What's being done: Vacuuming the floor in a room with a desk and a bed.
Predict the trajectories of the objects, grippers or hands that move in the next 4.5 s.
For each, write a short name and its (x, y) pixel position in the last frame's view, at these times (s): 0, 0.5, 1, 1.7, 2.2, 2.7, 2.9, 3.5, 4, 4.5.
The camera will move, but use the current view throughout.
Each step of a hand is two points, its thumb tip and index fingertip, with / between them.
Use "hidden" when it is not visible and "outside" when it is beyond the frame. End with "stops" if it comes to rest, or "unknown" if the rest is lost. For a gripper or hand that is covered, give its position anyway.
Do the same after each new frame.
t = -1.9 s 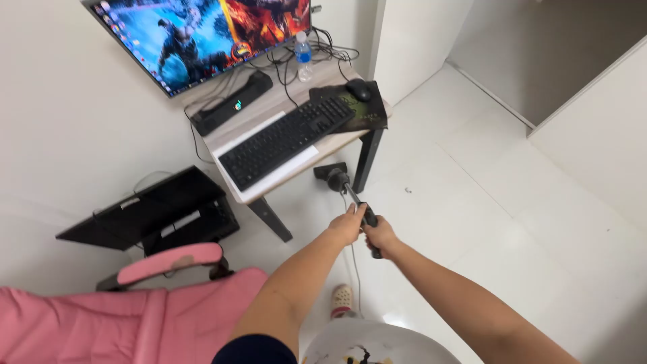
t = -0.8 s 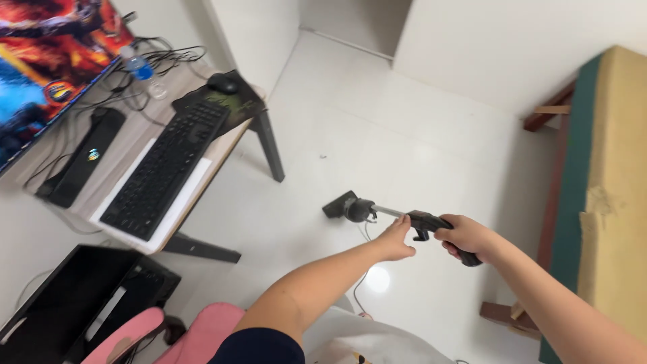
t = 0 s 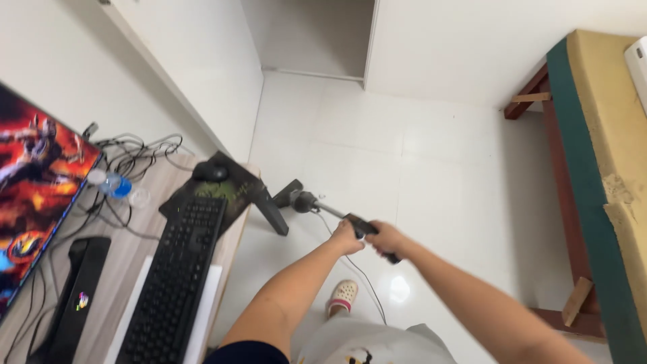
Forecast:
black corded stick vacuum cleaner: (333, 211) (388, 230) (402, 240) (423, 247) outside (512, 358) (494, 279) (523, 277) outside outside
left hand: (362, 246)/(344, 219) (432, 269)/(415, 237) (431, 289)/(423, 249) (447, 287)/(454, 264) outside outside (489, 330)/(514, 291) (505, 330)/(556, 325) outside outside
right hand: (366, 238)/(363, 231) (451, 255)/(445, 249) (451, 286)/(446, 278) (489, 295)/(485, 290) outside outside (521, 331)/(516, 331) (551, 340)/(549, 336) outside outside

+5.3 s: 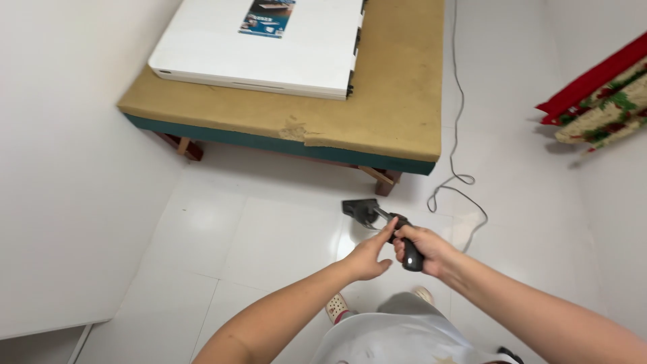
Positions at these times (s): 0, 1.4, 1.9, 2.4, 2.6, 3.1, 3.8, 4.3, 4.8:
black corded stick vacuum cleaner: (384, 215) (359, 207) (334, 201) (322, 161) (342, 155) (293, 143) (190, 131) (223, 126) (225, 121)
left hand: (391, 264)/(396, 215) (352, 257)/(361, 214) (366, 224)/(372, 200) (356, 187)/(357, 162) (388, 159)/(381, 137) (332, 147)/(329, 130) (209, 162)/(208, 136) (263, 139)/(253, 114) (264, 116)/(256, 100)
right hand: (398, 231)/(399, 233) (375, 230)/(379, 232) (368, 220)/(366, 218) (359, 183)/(357, 175) (392, 155)/(381, 152) (334, 140)/(325, 138) (198, 155)/(203, 147) (263, 125)/(261, 120) (255, 99)/(252, 103)

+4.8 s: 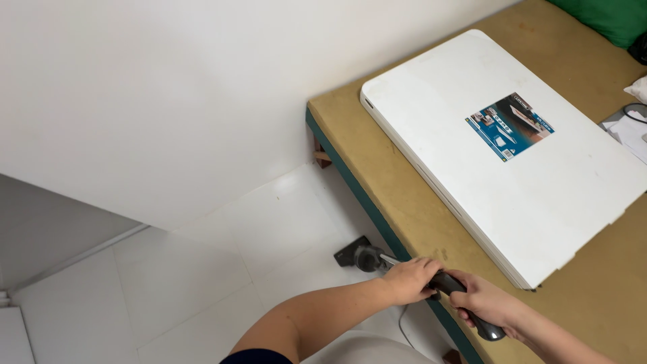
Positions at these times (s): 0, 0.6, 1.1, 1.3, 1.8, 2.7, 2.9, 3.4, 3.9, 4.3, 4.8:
black corded stick vacuum cleaner: (390, 261) (335, 179) (336, 148) (339, 152) (358, 198) (280, 185) (269, 210) (228, 216) (226, 213) (286, 272) (316, 355)
left hand: (433, 294)/(440, 269) (361, 205)/(363, 181) (361, 167)/(361, 146) (370, 173)/(367, 153) (401, 214)/(393, 198) (315, 208)/(311, 192) (317, 226)/(310, 209) (266, 234)/(267, 218) (255, 237)/(258, 214) (328, 294)/(323, 271) (375, 355)/(364, 328)
right hand: (448, 299)/(436, 282) (361, 202)/(358, 198) (361, 159)/(361, 158) (371, 168)/(370, 167) (407, 211)/(397, 210) (305, 207)/(306, 203) (303, 224)/(304, 222) (254, 237)/(254, 231) (239, 238)/(246, 231) (327, 305)/(320, 286) outside/(367, 362)

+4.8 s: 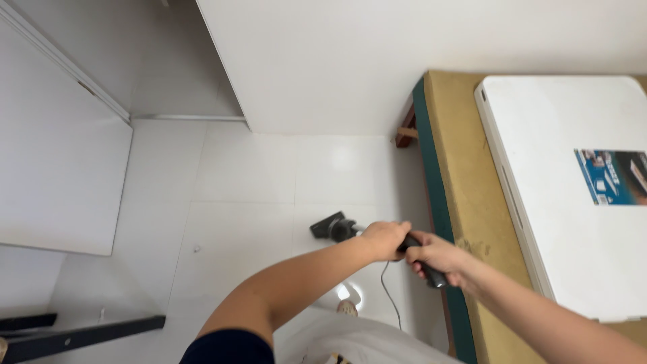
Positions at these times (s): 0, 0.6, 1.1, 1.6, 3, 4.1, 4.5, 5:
black corded stick vacuum cleaner: (360, 229) (291, 154) (285, 138) (312, 229) (241, 164) (209, 97) (176, 94) (177, 82)
left hand: (403, 257)/(404, 235) (284, 203)/(286, 174) (275, 182)/(281, 153) (345, 264)/(354, 236) (255, 199)/(260, 166) (227, 122)/(227, 102) (190, 120)/(193, 104) (204, 110)/(209, 87)
right hand: (407, 258)/(401, 248) (296, 175)/(301, 172) (291, 158)/(295, 160) (346, 265)/(346, 253) (245, 186)/(252, 185) (217, 112)/(224, 111) (171, 109)/(179, 114) (196, 95)/(202, 90)

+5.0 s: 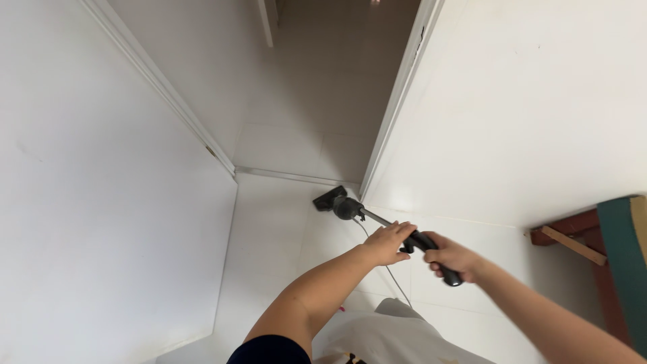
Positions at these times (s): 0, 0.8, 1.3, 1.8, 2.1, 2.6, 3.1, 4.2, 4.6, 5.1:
black corded stick vacuum cleaner: (377, 218) (376, 259) (396, 307) (327, 328) (302, 339) (304, 352) outside outside outside outside
left hand: (408, 258)/(414, 228) (428, 280)/(413, 246) (457, 305)/(440, 282) (373, 343)/(364, 313) outside/(339, 332) outside/(349, 352) outside outside outside outside
right hand: (424, 261)/(415, 239) (445, 285)/(422, 261) (483, 318)/(452, 295) outside/(368, 340) outside/(335, 354) outside/(345, 361) outside outside outside outside

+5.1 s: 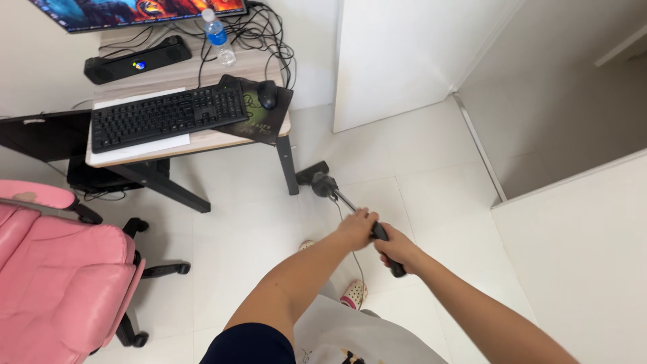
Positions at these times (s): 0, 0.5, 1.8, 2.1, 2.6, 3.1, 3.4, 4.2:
black corded stick vacuum cleaner: (348, 203) (380, 264) (346, 169) (327, 154) (323, 149) (308, 137) (315, 130) (342, 149)
left hand: (370, 238)/(374, 216) (436, 321)/(435, 292) (364, 217)/(371, 186) (334, 200)/(347, 175) (325, 204)/(344, 186) (306, 191)/(315, 183) (310, 182)/(333, 164) (362, 196)/(375, 162)
right hand: (376, 246)/(371, 231) (436, 319)/(436, 310) (365, 209)/(367, 192) (337, 195)/(342, 179) (335, 197)/(345, 182) (311, 179)/(317, 173) (322, 170)/(331, 164) (376, 181)/(373, 173)

